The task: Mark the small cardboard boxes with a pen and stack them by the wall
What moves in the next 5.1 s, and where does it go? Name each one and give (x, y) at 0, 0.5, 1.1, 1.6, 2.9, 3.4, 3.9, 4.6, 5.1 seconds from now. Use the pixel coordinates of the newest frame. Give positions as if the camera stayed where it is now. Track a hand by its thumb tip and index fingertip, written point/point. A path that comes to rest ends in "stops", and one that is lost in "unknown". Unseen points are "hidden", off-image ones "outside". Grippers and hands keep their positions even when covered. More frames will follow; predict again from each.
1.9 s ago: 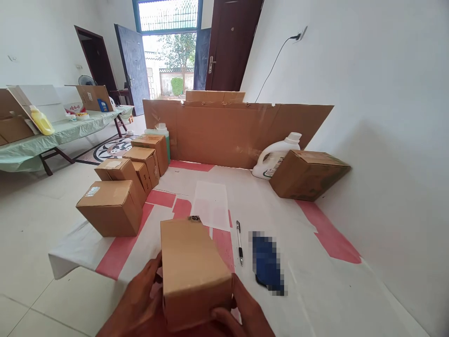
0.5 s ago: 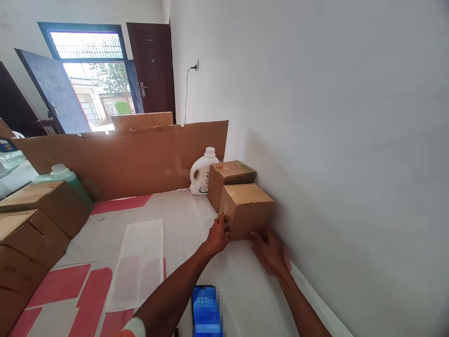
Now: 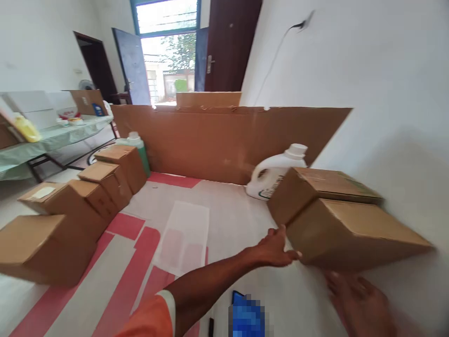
brown cardboard box with torn corner hole: (46, 251) (46, 251) (108, 258) (147, 269) (133, 293) outside outside outside outside
black and clear pen: (211, 328) (211, 328) (211, 328) (211, 328) (211, 328) (211, 328) (211, 328) (200, 307) hidden
left hand: (306, 260)/(283, 226) outside (54, 321)/(81, 282) outside/(107, 321) (76, 293)/(102, 264) outside/(106, 321) outside/(99, 316) outside/(103, 310) outside/(101, 313)

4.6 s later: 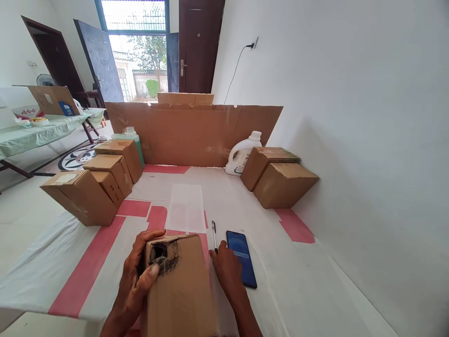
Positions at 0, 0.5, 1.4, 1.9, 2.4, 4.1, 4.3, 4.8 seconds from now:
brown cardboard box with torn corner hole: (179, 286) (155, 279) (154, 286) (151, 280) (150, 288) (129, 306) (128, 301) (136, 253)
black and clear pen: (215, 236) (225, 255) (208, 234) (209, 222) (209, 237) stops
black smartphone: (241, 257) (241, 257) (241, 257) (241, 257) (234, 255) (236, 275) (238, 260) (237, 259)
left hand: (157, 260)/(161, 233) (157, 257)/(164, 230) (161, 270)/(163, 230) (153, 266)/(156, 229) (150, 266)/(154, 230) (141, 275)/(150, 235) (140, 272)/(149, 233) (138, 228)/(152, 217)
right hand: (214, 247)/(218, 251) (199, 246)/(198, 246) (196, 229)/(195, 238) (205, 234)/(209, 239) (232, 260)/(252, 264) (252, 256)/(223, 266) (247, 249)/(238, 255) (244, 255)/(246, 260)

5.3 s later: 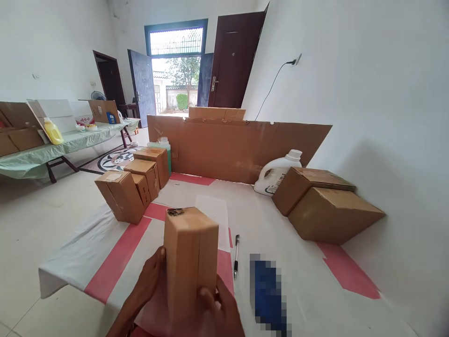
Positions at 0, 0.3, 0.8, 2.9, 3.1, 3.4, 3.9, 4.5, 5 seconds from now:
brown cardboard box with torn corner hole: (192, 262) (192, 249) (190, 224) (350, 242) stops
narrow cardboard box with white label: (119, 196) (119, 196) (119, 196) (119, 196) (119, 196) (119, 196) (167, 211) (205, 243) (206, 241)
left hand: (168, 252)/(175, 249) (161, 255)/(163, 241) (170, 234)/(166, 226) (231, 236)/(223, 217) (108, 195)/(86, 190) (105, 189)/(103, 188) (151, 227)/(160, 227) (187, 278)/(187, 260) (192, 284)/(186, 253)
right hand: (201, 285)/(197, 271) (219, 266)/(215, 246) (212, 229)/(215, 217) unknown

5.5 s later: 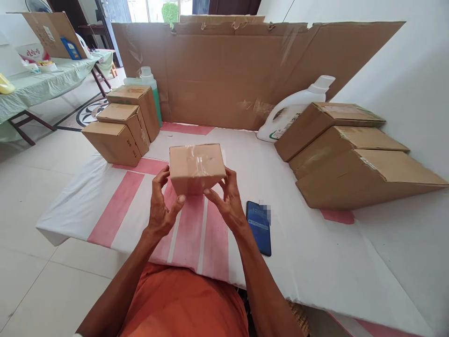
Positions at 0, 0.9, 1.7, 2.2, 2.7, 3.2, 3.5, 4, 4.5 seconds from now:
narrow cardboard box with white label: (197, 168) (192, 187) (200, 238) (180, 241) (186, 245) (188, 258) (184, 258) (181, 263) (178, 258)
black and clear pen: (234, 201) (234, 201) (234, 201) (234, 201) (234, 201) (233, 198) (259, 193) (231, 219) (250, 196)
left hand: (185, 195)/(171, 171) (176, 190)/(178, 176) (193, 241)/(195, 214) (181, 194)/(170, 174) (182, 198)/(184, 184) (188, 213)/(188, 193) (190, 221)/(188, 191) (189, 225)/(186, 192) (188, 224)/(184, 190)
right hand: (206, 187)/(217, 167) (207, 184)/(200, 189) (227, 213)/(204, 205) (184, 229)/(186, 209) (185, 191)/(189, 187) (230, 201)/(234, 207) (236, 196)/(236, 202) (195, 213)/(193, 208) (215, 192)/(213, 196)

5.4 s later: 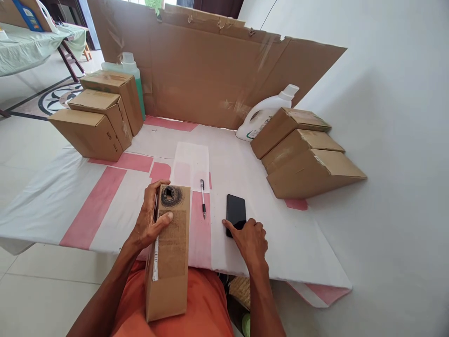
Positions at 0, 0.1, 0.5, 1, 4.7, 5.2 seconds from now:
narrow cardboard box with white label: (168, 253) (168, 256) (157, 256) (124, 325) (378, 196) (342, 194)
black smartphone: (236, 214) (235, 216) (242, 227) (181, 236) (230, 207) (230, 207)
left hand: (173, 212)/(169, 184) (176, 213)/(172, 184) (175, 215)/(171, 184) (162, 212)/(171, 186) (331, 226)/(314, 206) (117, 150)/(112, 145)
right hand: (227, 219)/(243, 218) (227, 220)/(245, 222) (231, 223)/(228, 219) (200, 226)/(164, 241) (313, 197)/(353, 204) (204, 177)/(212, 169)

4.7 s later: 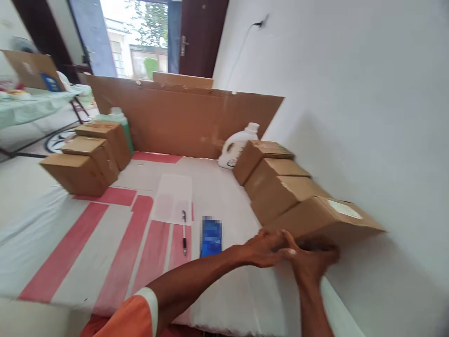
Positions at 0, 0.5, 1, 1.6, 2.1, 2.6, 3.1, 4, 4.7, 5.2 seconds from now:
narrow cardboard box with white label: (323, 223) (272, 225) stops
flat cardboard box with printed text: (74, 175) (74, 175) (81, 179) (138, 238) (141, 233) (139, 235) (150, 285) (141, 298) (145, 297) (139, 304)
black and clear pen: (184, 232) (184, 232) (184, 232) (184, 232) (184, 232) (184, 232) (184, 232) (181, 223) (214, 234) (175, 272)
left hand: (301, 257)/(289, 235) (97, 187)/(95, 182) unknown
right hand: (284, 225)/(325, 231) (178, 209)/(189, 200) (87, 200)/(106, 179) (167, 242)/(173, 227) (180, 236)/(177, 217) (166, 215)/(165, 209) (151, 238)/(170, 218) (181, 226)/(187, 230) (202, 227)/(206, 229) (160, 259)/(156, 256)

